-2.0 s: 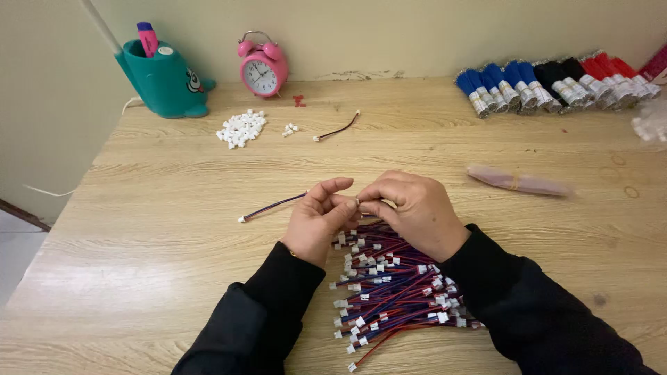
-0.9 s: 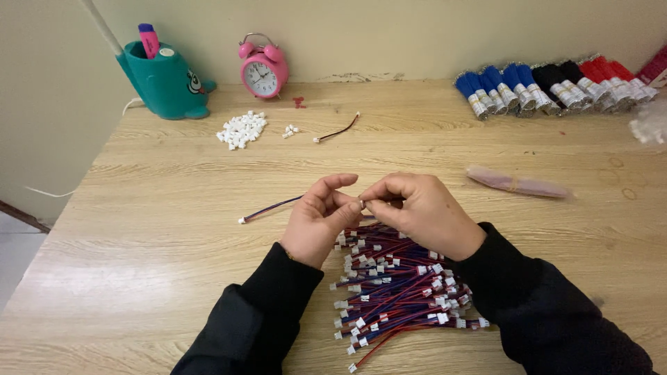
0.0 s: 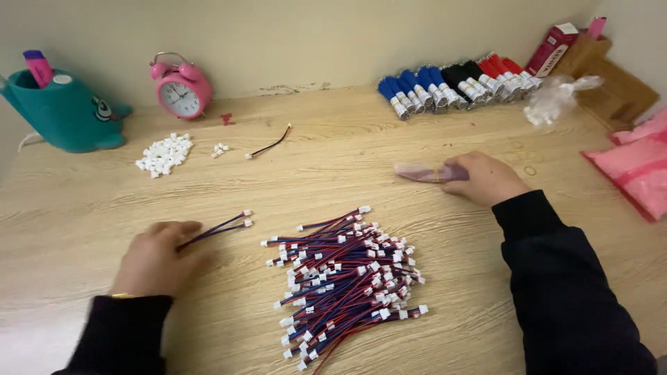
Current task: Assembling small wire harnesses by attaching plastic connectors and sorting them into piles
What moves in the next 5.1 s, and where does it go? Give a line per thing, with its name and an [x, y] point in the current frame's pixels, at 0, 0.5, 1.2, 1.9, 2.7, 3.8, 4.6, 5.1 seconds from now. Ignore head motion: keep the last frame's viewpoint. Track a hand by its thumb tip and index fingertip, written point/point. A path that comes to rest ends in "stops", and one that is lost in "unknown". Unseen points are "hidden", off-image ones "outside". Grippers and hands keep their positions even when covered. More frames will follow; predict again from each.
red and blue wire harness: [214, 228] [184, 254] stops
clear plastic bag of red clips: [438, 174] [407, 168] [407, 163] [401, 174] [403, 182] [389, 149] [409, 139] [417, 147]
yellow rubber band: [436, 174] [406, 168] [417, 166] hidden hidden hidden hidden hidden
left hand: [208, 252]/[199, 227] [184, 254]/[156, 224] [405, 172]/[400, 172] [353, 151]/[345, 153] [363, 175]/[365, 161] [406, 162]/[396, 153] [380, 145]/[381, 147] [375, 154]/[378, 148]
right hand: [445, 188]/[446, 166] [413, 181]/[414, 163] [416, 181]/[420, 172] [400, 191]/[408, 162] [519, 147]/[526, 138] [407, 163]/[406, 146] [433, 143]/[422, 146] [432, 152]/[430, 147]

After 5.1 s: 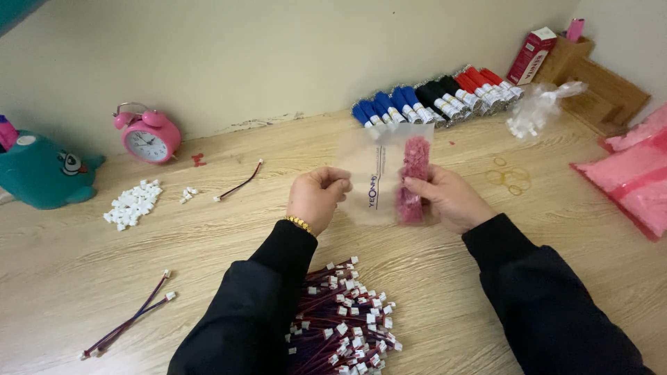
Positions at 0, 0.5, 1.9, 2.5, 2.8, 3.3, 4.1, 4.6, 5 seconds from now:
clear plastic bag of red clips: [388, 175] [392, 171] [397, 171] [397, 165] [409, 155] [437, 155] [649, 87] [658, 95] [631, 110]
heap of small red clips: [414, 179] [409, 186] [390, 201] [366, 211] stops
left hand: [348, 183]/[351, 176] [360, 185]/[358, 186] [361, 192]/[356, 188] [362, 188]/[363, 185] [369, 179]/[367, 174] [397, 148]/[397, 143] [338, 248]/[342, 212] [291, 252]/[291, 217] [269, 284]/[272, 261]
right hand: [403, 180]/[402, 174] [426, 163]/[426, 165] [414, 166]/[417, 160] [430, 159]/[433, 156] [441, 155]/[442, 150] [460, 165]/[467, 138] outside outside outside

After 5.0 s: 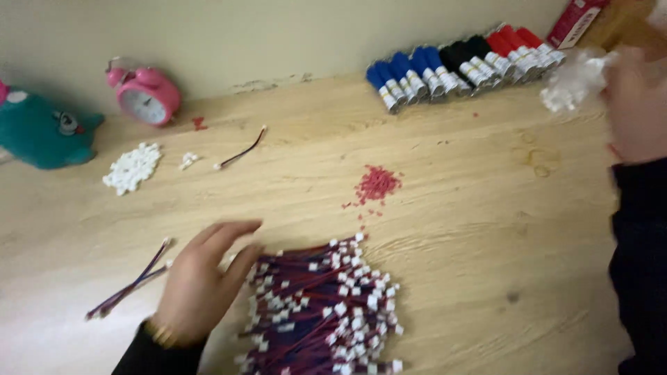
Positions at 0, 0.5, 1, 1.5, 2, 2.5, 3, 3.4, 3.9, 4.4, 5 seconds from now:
clear plastic bag of red clips: [581, 93] [512, 121] stops
red and blue wire harness: hidden hidden [296, 242] [296, 242] [290, 245] [249, 204] [251, 221] [254, 218] [253, 220] [250, 220] [259, 220]
left hand: [257, 248]/[259, 227] [254, 268]/[256, 245] [270, 269]/[274, 255] [256, 248]/[254, 242] [263, 247]/[259, 246] [235, 223]/[233, 215] [232, 222]/[235, 216] [236, 225]/[235, 216] [235, 225]/[239, 215] [234, 225]/[239, 215] [240, 228]/[236, 211]
right hand: [632, 45]/[615, 54] [331, 238]/[327, 227] [340, 226]/[343, 224] [333, 203]/[327, 200] [273, 209]/[270, 207] [267, 199]/[262, 199] [261, 217]/[258, 207] [260, 216]/[258, 211] [258, 216]/[249, 213] [250, 226]/[245, 221] [233, 231]/[221, 207]

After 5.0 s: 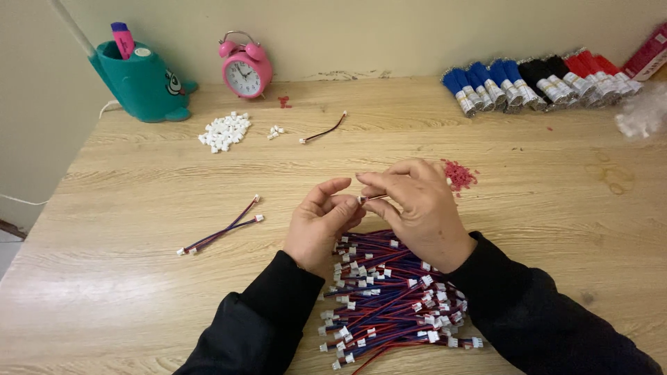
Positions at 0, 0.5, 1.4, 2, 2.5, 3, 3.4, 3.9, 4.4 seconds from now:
red and blue wire harness: [379, 196] [383, 200] [388, 203] [311, 189] [228, 224] [222, 226] stops
red and blue wire harness: hidden hidden hidden [352, 235] [354, 236] [354, 231] [372, 172] [384, 191] [379, 189]
left hand: [353, 200]/[348, 183] [358, 202]/[352, 180] [358, 206]/[352, 179] [273, 192]/[272, 178] [241, 224]/[242, 203] [314, 224]/[318, 216] [339, 193]/[334, 182] [351, 198]/[347, 193] [345, 194]/[346, 188]
right hand: [363, 201]/[359, 175] [364, 206]/[368, 197] [372, 208]/[364, 202] [365, 204]/[355, 202] [366, 234]/[372, 233] [377, 221]/[377, 226] [425, 188]/[420, 183] [438, 218]/[439, 213] [433, 208]/[438, 203]

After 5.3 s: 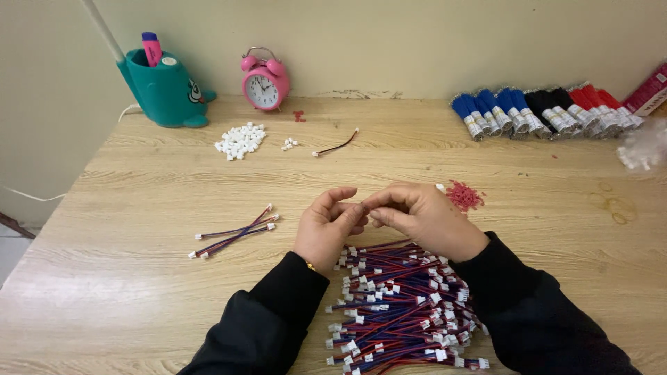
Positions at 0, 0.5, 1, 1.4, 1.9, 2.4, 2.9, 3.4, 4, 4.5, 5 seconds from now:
red and blue wire harness: [398, 202] [389, 205] [390, 206] [391, 209] [391, 212] [392, 211] [394, 213] [398, 213] [395, 209] [392, 212] [239, 235]
left hand: [360, 208]/[355, 193] [358, 207]/[353, 188] [361, 211]/[355, 189] [360, 210]/[352, 191] [360, 212]/[353, 195] [358, 213]/[351, 193] [359, 212]/[353, 193] [364, 216]/[358, 196] [361, 214]/[356, 193] [360, 213]/[357, 191] [193, 232]/[194, 221]
right hand: [372, 213]/[364, 203] [366, 209]/[366, 204] [367, 212]/[369, 208] [368, 213]/[369, 210] [366, 215]/[367, 212] [373, 216]/[366, 212] [374, 215]/[368, 214] [369, 217]/[366, 217] [377, 218]/[370, 213] [370, 214]/[363, 210] [388, 251]/[395, 250]

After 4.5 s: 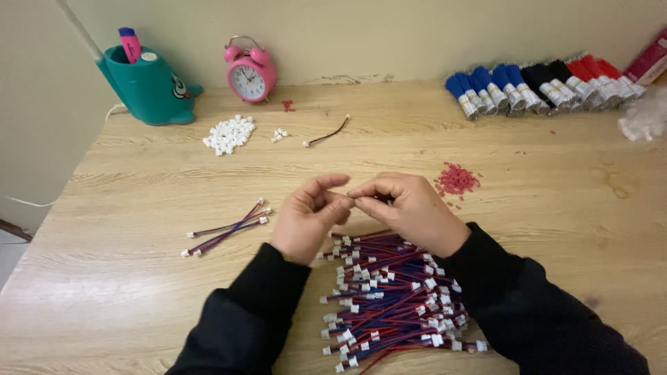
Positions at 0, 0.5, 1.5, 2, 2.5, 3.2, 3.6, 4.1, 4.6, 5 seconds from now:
red and blue wire harness: [381, 198] [229, 230] stops
red and blue wire harness: [373, 236] [366, 239] [381, 206] [377, 198] [376, 195] [368, 195] [367, 192] [357, 193] [359, 191] [365, 187]
left hand: [350, 201]/[346, 179] [183, 230]/[184, 219] [354, 206]/[354, 189] [348, 201]/[350, 190] [341, 200]/[341, 189] [341, 199]/[341, 191] [337, 196]/[338, 186] [330, 191]/[332, 184] [332, 193]/[326, 180] [335, 193]/[327, 181]
right hand: [358, 202]/[351, 198] [380, 238]/[387, 237] [382, 210]/[386, 211] [379, 205]/[377, 200] [438, 194]/[439, 189] [421, 193]/[430, 193] [389, 190]/[383, 178] [355, 186]/[350, 179] [354, 192]/[345, 182] [347, 189]/[342, 187]

